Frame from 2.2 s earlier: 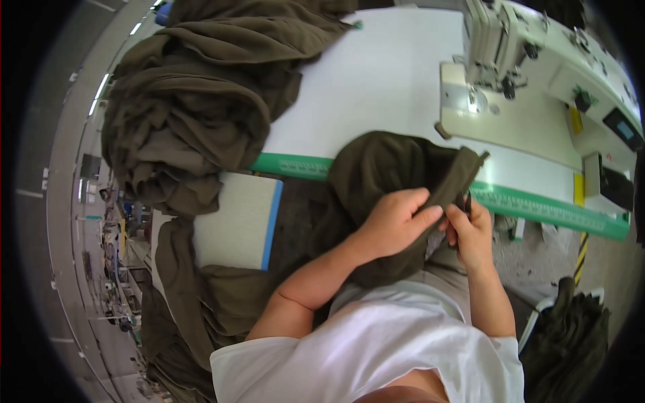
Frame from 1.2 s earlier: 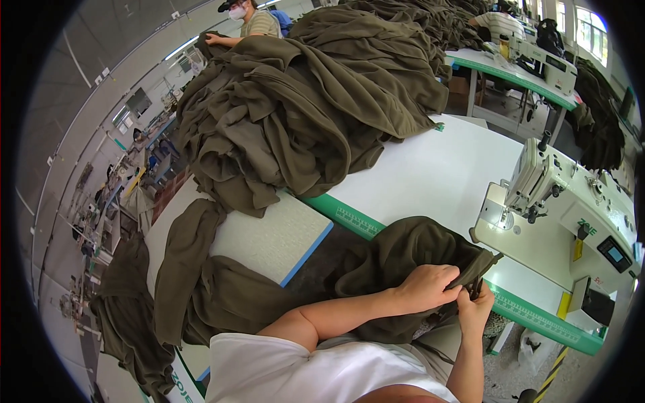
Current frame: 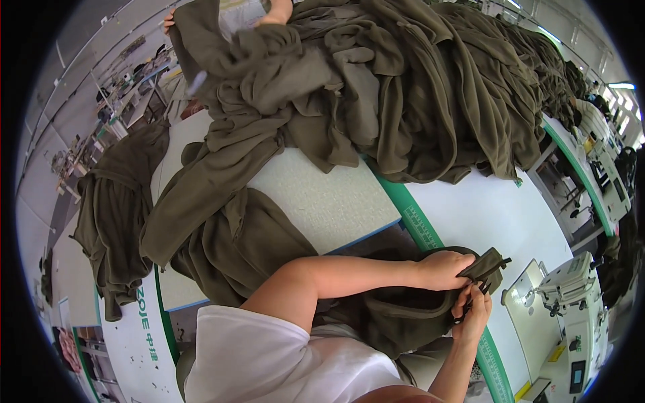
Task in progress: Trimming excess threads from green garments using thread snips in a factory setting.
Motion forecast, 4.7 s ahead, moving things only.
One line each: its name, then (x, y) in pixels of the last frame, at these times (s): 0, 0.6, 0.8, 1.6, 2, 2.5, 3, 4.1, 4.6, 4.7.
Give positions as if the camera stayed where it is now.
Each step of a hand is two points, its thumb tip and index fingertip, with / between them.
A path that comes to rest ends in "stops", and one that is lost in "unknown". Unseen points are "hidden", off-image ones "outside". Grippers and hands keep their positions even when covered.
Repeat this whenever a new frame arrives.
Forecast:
black thread snips: (470, 302) (484, 255) (483, 253) hidden hidden hidden hidden (420, 210) (413, 211) (411, 211)
olive green fleece garment: (418, 302) (418, 293) (419, 295) (416, 293) (416, 295) (417, 295) (409, 292) (436, 286) stops
olive green fleece garment: (232, 65) (232, 65) (232, 65) (232, 65) (232, 65) (277, 137) (279, 147) (309, 170) (299, 176) (300, 177)
left hand: (466, 280)/(462, 267) (360, 179)/(360, 172) (266, 151)/(265, 145) (224, 120)/(207, 110) (221, 131)/(205, 116) (233, 144)/(227, 137) (261, 165)/(258, 154) (348, 203)/(352, 195) (344, 205)/(341, 204) (345, 211)/(339, 208)
right hand: (477, 286)/(470, 294) (476, 253)/(472, 259) (476, 250)/(478, 259) (468, 255)/(464, 261) (460, 259)/(457, 264) (458, 256)/(455, 263) (449, 246)/(449, 253) (398, 218)/(400, 211) (392, 221)/(394, 213) (391, 220)/(393, 213)

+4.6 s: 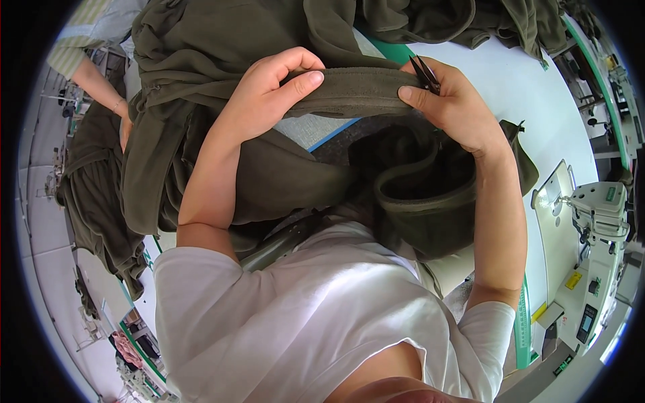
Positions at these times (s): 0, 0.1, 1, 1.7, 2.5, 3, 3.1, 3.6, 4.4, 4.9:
black thread snips: (426, 77) (424, 77) (425, 144) (429, 122) (421, 119) (414, 120) (412, 120) (407, 122) (425, 119) (430, 133)
olive green fleece garment: (252, 55) (252, 57) (268, 50) (273, 50) (263, 61) (263, 66) (263, 66) (258, 70) (262, 59) (263, 53)
left hand: (321, 77)/(318, 78) (324, 85)/(316, 83) (318, 107)/(317, 115) (329, 120)/(322, 130) (358, 115)/(359, 96) (355, 104)/(351, 99) (355, 106)/(352, 100) (353, 104)/(347, 104) (356, 128)/(342, 111) (330, 115)/(331, 121)
right hand: (397, 92)/(398, 80) (395, 91)/(397, 81) (424, 118)/(417, 106) (389, 105)/(399, 130) (371, 109)/(386, 126) (365, 113)/(382, 135) (365, 113)/(380, 137) (362, 113)/(379, 138) (391, 98)/(394, 117) (394, 112)/(399, 136)

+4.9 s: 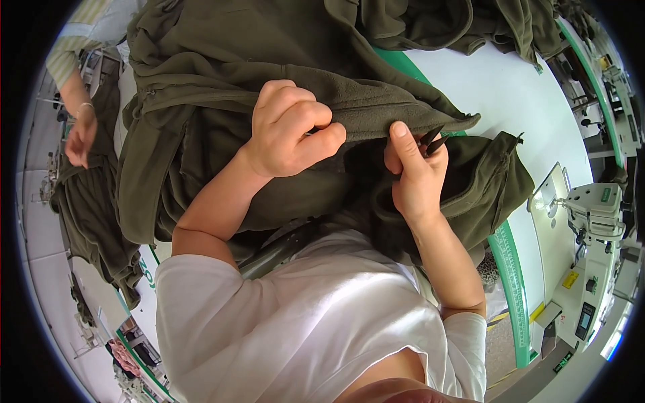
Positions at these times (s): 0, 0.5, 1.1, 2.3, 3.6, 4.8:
black thread snips: (430, 144) (426, 149) (420, 145) (426, 133) (482, 92) (471, 72)
olive green fleece garment: (262, 62) (268, 83) (272, 98) (276, 74) (264, 67) (262, 72)
left hand: (330, 126)/(331, 132) (342, 135)/(350, 138) (360, 135)/(378, 124) (356, 124)/(362, 123) (345, 104)/(352, 100) (344, 103)/(350, 105)
right hand: (395, 123)/(399, 147) (389, 129)/(397, 144) (397, 122)/(403, 131) (399, 117)/(402, 129) (460, 83)/(463, 77) (447, 63)/(448, 58)

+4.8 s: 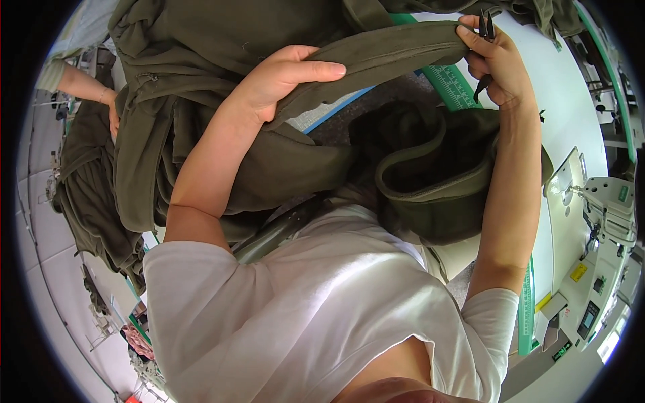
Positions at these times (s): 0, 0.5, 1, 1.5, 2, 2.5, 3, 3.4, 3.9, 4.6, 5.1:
black thread snips: (487, 38) (488, 55) (487, 50) (487, 49) (489, 54) (487, 53) (487, 52) (486, 53) (491, 56) (383, 73) (388, 70)
olive green fleece garment: (247, 42) (262, 17) (276, 4) (274, 12) (248, 37) (248, 47) (252, 43) (245, 35) (242, 30) (228, 45) (224, 50)
left hand: (341, 69)/(348, 72) (316, 54)/(336, 55) (314, 67)/(331, 61) (324, 81)/(332, 67) (328, 55)/(340, 66) (332, 71)/(344, 70) (333, 73)/(343, 62) (336, 62)/(343, 71) (331, 45)/(344, 57) (330, 50)/(333, 68) (334, 47)/(334, 70)
right hand: (459, 28)/(460, 22) (466, 44)/(458, 37) (470, 38)/(466, 37) (471, 40)/(467, 37) (480, 41)/(475, 32) (478, 38)/(469, 32) (479, 36)/(470, 31) (481, 39)/(471, 32) (473, 34)/(478, 31) (338, 70)/(351, 83) (347, 69)/(354, 80)

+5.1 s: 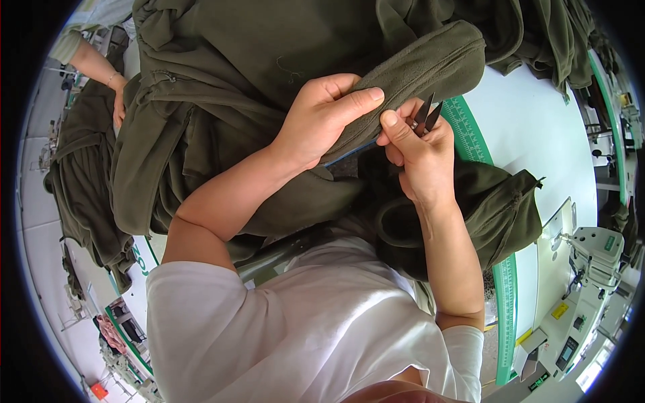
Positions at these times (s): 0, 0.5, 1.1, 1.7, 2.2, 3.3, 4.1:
black thread snips: (423, 121) (424, 131) (424, 121) (431, 122) (427, 121) (451, 147) (471, 164)
olive green fleece garment: (267, 65) (267, 69) (268, 71) (269, 69) (272, 60) (287, 60) (312, 51)
left hand: (379, 89)/(374, 111) (382, 101)/(340, 116) (380, 102)/(341, 122) (377, 82)/(381, 99) (374, 85)/(384, 100) (392, 149)/(401, 137) (384, 150)/(387, 155)
right hand: (385, 113)/(390, 124) (385, 114)/(394, 124) (390, 110)/(387, 123) (394, 106)/(390, 111) (392, 107)/(391, 111) (422, 122)/(420, 128) (444, 134)/(446, 128)

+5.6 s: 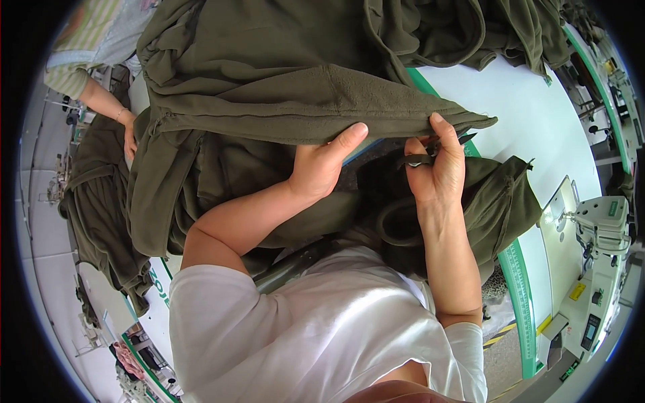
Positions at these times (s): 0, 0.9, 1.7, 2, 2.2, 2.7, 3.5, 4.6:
black thread snips: (439, 148) (445, 139) (453, 142) (456, 140) (461, 142) (458, 151) (487, 153) (489, 155)
olive green fleece garment: (277, 76) (265, 64) (291, 73) (293, 70) (294, 68) (284, 79) (298, 76) (316, 78)
left hand: (360, 124)/(362, 105) (307, 87)/(317, 71) (362, 120)/(370, 106) (362, 123)/(372, 108) (362, 125)/(371, 110) (392, 181)/(407, 123) (380, 147)/(405, 144) (372, 151)/(408, 148)
right hand: (435, 112)/(441, 118) (459, 105)/(457, 109) (427, 115)/(432, 113) (431, 116)/(433, 113) (439, 114)/(441, 111) (424, 122)/(430, 122) (477, 123)/(472, 116) (474, 132)/(474, 127)

